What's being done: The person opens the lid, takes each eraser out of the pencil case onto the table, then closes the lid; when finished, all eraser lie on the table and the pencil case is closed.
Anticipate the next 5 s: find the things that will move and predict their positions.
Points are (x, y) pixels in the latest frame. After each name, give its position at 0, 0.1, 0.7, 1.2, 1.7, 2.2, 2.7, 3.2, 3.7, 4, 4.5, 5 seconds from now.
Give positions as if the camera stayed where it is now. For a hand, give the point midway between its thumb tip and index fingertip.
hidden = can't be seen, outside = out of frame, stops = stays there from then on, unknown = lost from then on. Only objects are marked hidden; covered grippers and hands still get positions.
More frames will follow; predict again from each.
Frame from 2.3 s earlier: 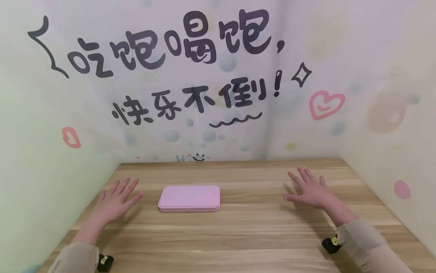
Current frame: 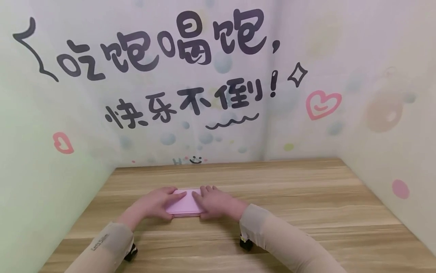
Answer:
pink pencil case: (187, 203) (187, 203) (189, 203) (188, 202) (188, 200) (189, 196) stops
left hand: (178, 204) (179, 204) (179, 202) (170, 196) (166, 195) (165, 192) (165, 196) stops
right hand: (196, 204) (196, 203) (195, 198) (199, 192) (205, 177) (213, 170) (217, 174) (214, 183) (214, 183) (215, 182) (219, 178) (210, 183)

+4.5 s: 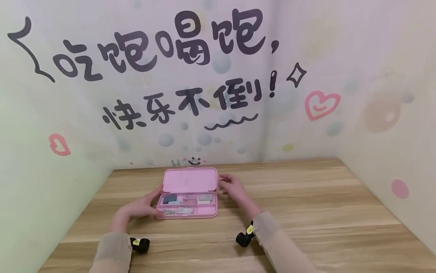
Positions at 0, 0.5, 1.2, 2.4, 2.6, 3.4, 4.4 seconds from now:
gray eraser: (205, 197) (205, 197) (205, 197) (206, 197) (206, 198) (206, 194) (226, 184)
right hand: (218, 179) (209, 184) (205, 194) (205, 199) (205, 198) (206, 193) (225, 185)

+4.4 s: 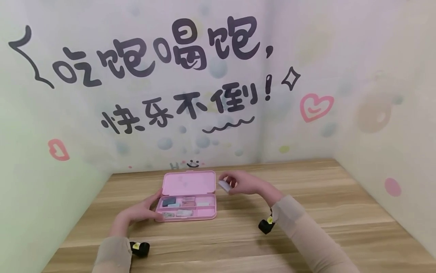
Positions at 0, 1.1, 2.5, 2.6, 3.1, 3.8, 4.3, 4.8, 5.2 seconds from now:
gray eraser: (224, 186) (234, 187) (234, 195) stops
right hand: (223, 187) (231, 187) (231, 196) (232, 196) (231, 196) (224, 188) (208, 197) (204, 200) (202, 201)

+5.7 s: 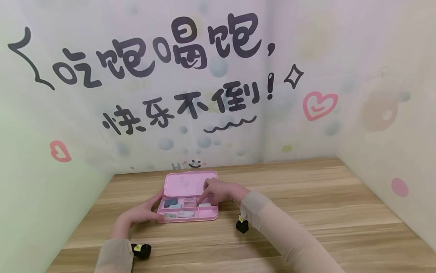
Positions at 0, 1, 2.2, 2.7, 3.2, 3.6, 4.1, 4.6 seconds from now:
white eraser: (204, 205) (210, 188) (243, 185) (248, 188) (247, 192) stops
right hand: (204, 203) (210, 189) (243, 186) (249, 189) (248, 193) (248, 194) (247, 196) (245, 190)

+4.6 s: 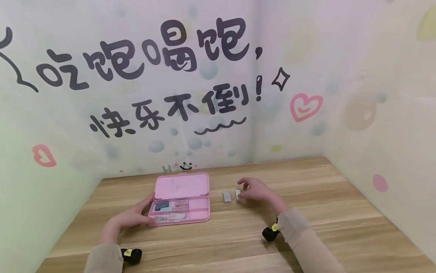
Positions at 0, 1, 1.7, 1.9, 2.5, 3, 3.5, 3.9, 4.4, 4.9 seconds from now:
purple eraser: (181, 202) (181, 202) (181, 202) (182, 202) (182, 199) (191, 191) (204, 185) (217, 185) (236, 184) (246, 187)
right hand: (236, 190) (187, 195) (181, 200) (181, 200) (181, 198) (191, 190) (203, 186) (215, 186) (234, 185) (246, 188)

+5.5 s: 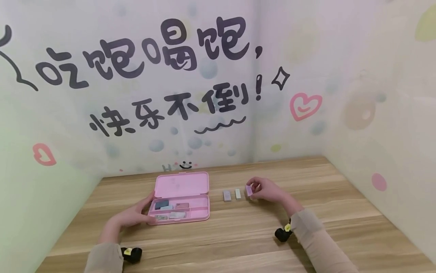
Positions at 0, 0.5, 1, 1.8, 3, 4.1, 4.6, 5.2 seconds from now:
pink eraser: (182, 206) (182, 206) (182, 206) (182, 206) (181, 205) (183, 201) (189, 196) (209, 188)
right hand: (248, 191) (246, 193) (246, 193) (213, 191) (180, 201) (183, 199) (190, 194) (208, 189)

